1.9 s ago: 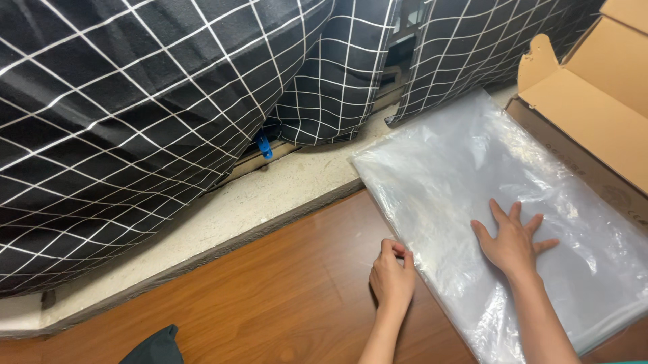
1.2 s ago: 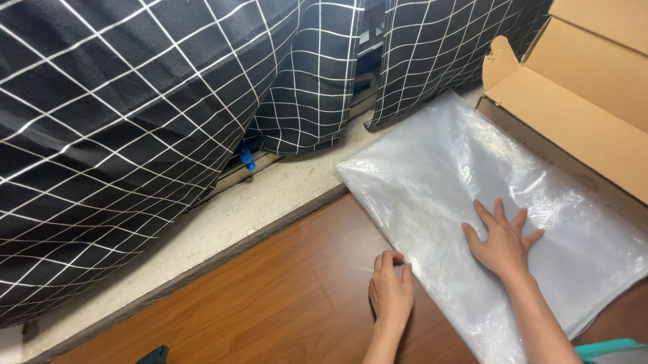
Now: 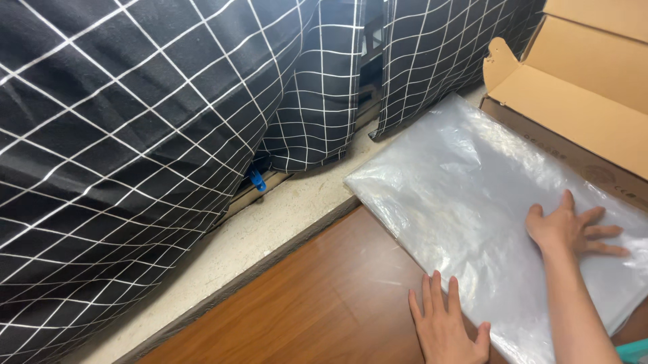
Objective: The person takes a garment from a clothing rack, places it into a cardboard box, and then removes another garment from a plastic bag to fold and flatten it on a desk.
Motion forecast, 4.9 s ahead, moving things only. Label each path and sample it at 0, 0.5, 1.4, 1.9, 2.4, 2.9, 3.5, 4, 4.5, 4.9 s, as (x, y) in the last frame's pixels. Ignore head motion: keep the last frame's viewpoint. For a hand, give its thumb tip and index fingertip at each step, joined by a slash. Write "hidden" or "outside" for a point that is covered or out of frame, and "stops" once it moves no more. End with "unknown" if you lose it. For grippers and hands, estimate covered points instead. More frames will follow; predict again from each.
left hand: (489, 326)/(455, 280) (432, 243)/(406, 214) (439, 247)/(402, 206) (437, 246)/(406, 211) (431, 244)/(401, 212) (431, 247)/(400, 215) (431, 246)/(401, 216) (386, 231)/(371, 213) (348, 302)/(357, 299) outside
right hand: (540, 210)/(566, 197) (380, 187)/(366, 176) (432, 124)/(433, 110) (447, 168)/(452, 153) (449, 178)/(451, 161) (538, 202)/(555, 186) (554, 229)/(587, 213) (598, 233)/(621, 219) (466, 264)/(464, 261) (413, 359)/(402, 352)

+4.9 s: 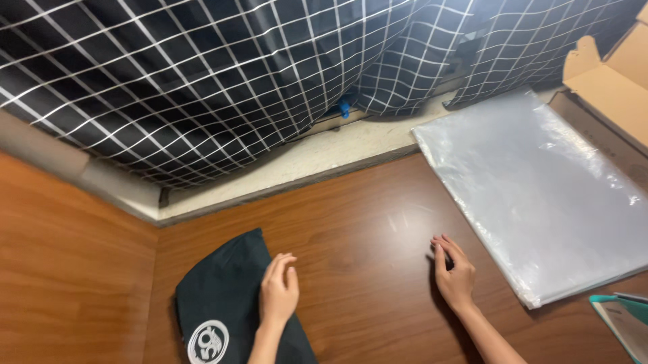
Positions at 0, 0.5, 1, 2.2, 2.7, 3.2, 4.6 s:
dark green racing shirt: (231, 303) (255, 325) (334, 263) (357, 264) (366, 273) (371, 280) (368, 295)
left hand: (289, 269)/(295, 260) (241, 332)/(228, 308) (340, 312)/(338, 288) (278, 248)/(273, 241) (286, 271)/(289, 268) (302, 321)/(303, 318) (319, 353)/outside
right hand: (440, 248)/(432, 244) (431, 256)/(423, 248) (414, 245)/(409, 241) (393, 211)/(394, 214) (400, 219)/(407, 227) (411, 225)/(421, 235) (444, 294)/(452, 304)

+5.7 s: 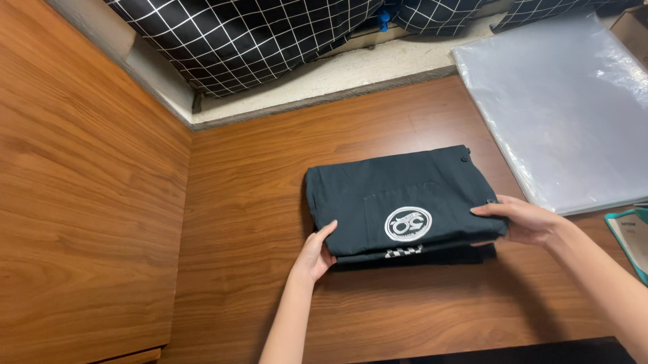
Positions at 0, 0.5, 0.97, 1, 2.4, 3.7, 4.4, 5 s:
dark green racing shirt: (399, 205) (415, 229) (398, 204) (396, 200) (291, 199) (269, 197) (264, 192) (249, 198)
left hand: (338, 221)/(344, 222) (338, 244)/(349, 255) (298, 151)/(330, 142) (296, 147)/(328, 136) (252, 193)/(240, 178) (218, 158)/(213, 165) (214, 152)/(215, 162) (213, 166)/(219, 160)
right hand: (474, 212)/(468, 213) (486, 209)/(484, 215) (457, 121)/(429, 128) (453, 113)/(422, 120) (306, 192)/(300, 168) unknown

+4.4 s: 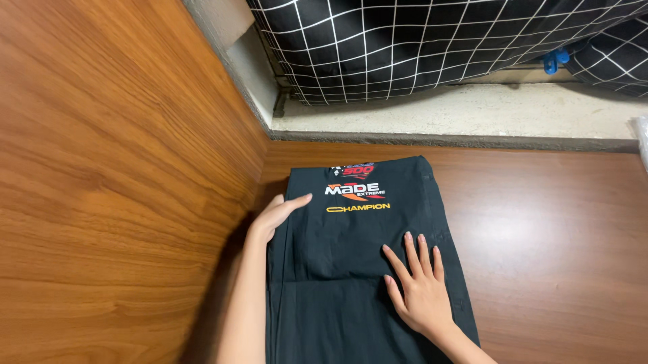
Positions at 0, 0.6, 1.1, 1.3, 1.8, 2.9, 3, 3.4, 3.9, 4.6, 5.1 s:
dark green racing shirt: (362, 263) (352, 278) (399, 304) (427, 305) (454, 323) (460, 363) (462, 362) (466, 363) outside outside outside
left hand: (312, 197)/(301, 198) (321, 234)/(324, 217) (579, 254)/(576, 238) outside/(633, 242) (413, 285)/(403, 257) (388, 327)/(371, 291) (363, 319)/(349, 286) (342, 311)/(326, 283) outside outside outside
right hand: (387, 277)/(385, 247) (371, 287)/(370, 255) (619, 266)/(549, 260) outside/(644, 280) outside/(532, 333) outside outside (600, 335)/(611, 302) outside outside outside

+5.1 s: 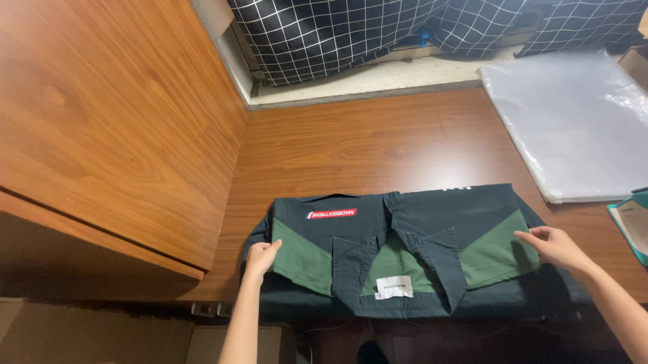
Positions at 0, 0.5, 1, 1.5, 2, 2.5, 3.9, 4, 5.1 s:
dark green racing shirt: (405, 255) (401, 251) (388, 195) (390, 190) (393, 173) (395, 199) (397, 205) (396, 207) (398, 215)
left hand: (280, 241)/(265, 256) (291, 214)/(289, 213) (300, 139)/(298, 139) (342, 128)/(341, 113) (342, 106)/(335, 94) (386, 151)/(387, 134) (516, 158)/(512, 137) (516, 156)/(512, 134) (356, 208)/(356, 176)
right hand: (516, 234)/(523, 239) (510, 208)/(504, 223) (472, 131)/(466, 130) (427, 139)/(414, 120) (413, 103)/(417, 94) (408, 192)/(408, 158) (621, 127)/(646, 108) (617, 116)/(633, 97) (434, 167)/(435, 147)

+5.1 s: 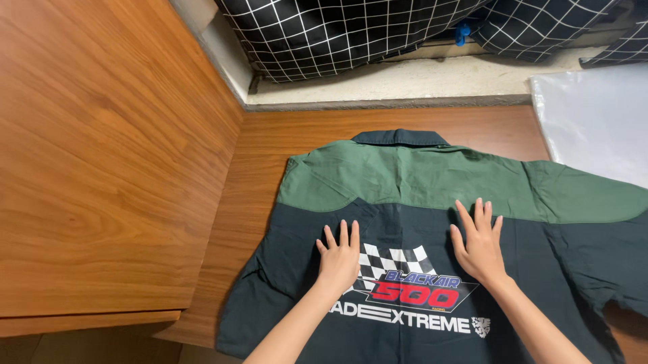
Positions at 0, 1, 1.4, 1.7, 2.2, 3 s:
left hand: (353, 264)/(356, 224) (182, 192)/(181, 167) (312, 195)/(311, 173) (386, 182)/(386, 159) (373, 161)/(371, 141) (357, 179)/(353, 159)
right hand: (454, 228)/(458, 202) (451, 227)/(452, 205) (441, 215)/(443, 193) (395, 182)/(394, 160) (419, 166)/(418, 146) (439, 178)/(446, 155)

